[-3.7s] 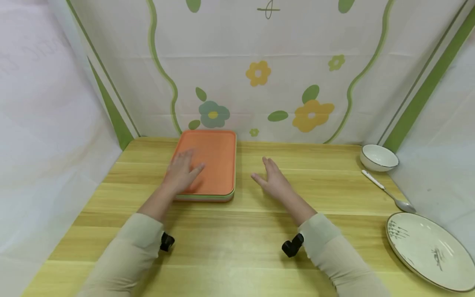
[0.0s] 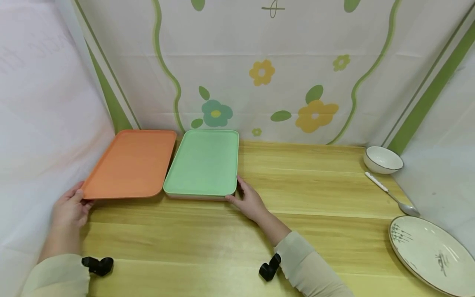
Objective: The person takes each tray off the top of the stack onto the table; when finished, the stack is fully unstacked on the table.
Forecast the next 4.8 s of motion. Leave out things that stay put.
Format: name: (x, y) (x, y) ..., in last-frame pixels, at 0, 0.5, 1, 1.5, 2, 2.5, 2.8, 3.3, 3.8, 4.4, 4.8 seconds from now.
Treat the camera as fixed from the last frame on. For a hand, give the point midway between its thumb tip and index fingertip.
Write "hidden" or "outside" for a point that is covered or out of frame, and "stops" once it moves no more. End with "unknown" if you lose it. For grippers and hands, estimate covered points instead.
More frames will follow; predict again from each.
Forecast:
mint green tray: (206, 161) (206, 161) (206, 161) (206, 161) (206, 161) (206, 161) (206, 161) (204, 161) (204, 159) (205, 158) (217, 153)

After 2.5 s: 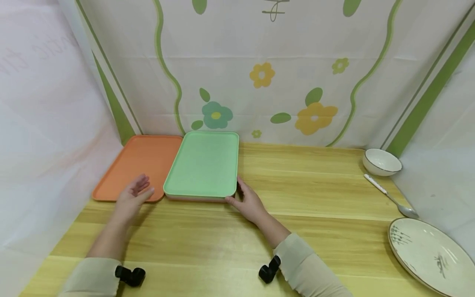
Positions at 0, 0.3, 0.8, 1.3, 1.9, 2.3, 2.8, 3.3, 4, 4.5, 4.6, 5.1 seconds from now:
mint green tray: (205, 163) (205, 163) (205, 162) (205, 160) (206, 160) (217, 155) (237, 156) (262, 162) (270, 170) stops
left hand: (146, 182) (163, 185) (166, 188) stops
right hand: (230, 186) (231, 187) (231, 186) (228, 180) (233, 178) (247, 177) (270, 179) (297, 186) (306, 191) (303, 192) (302, 192) (298, 190)

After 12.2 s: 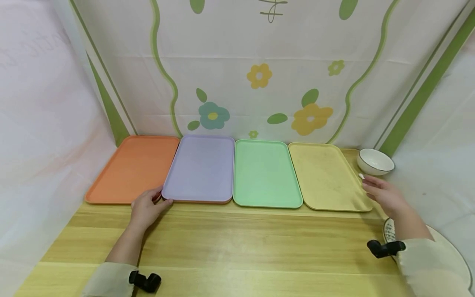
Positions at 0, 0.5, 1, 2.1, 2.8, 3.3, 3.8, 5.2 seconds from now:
lavender tray: (202, 167) (202, 167) (202, 167) (202, 167) (203, 164) (202, 164) (213, 164) (254, 190)
right hand: (365, 181) (314, 175) (257, 179) (232, 187) (230, 183) (231, 182) (247, 181) (304, 185)

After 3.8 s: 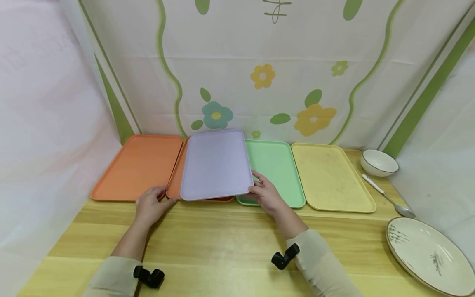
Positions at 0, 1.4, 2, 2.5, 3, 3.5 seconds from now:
lavender tray: (216, 163) (256, 189) (259, 224) (261, 235) (257, 238) (253, 245)
right hand: (250, 180) (307, 185) (307, 197) (300, 198) (297, 203) (292, 208)

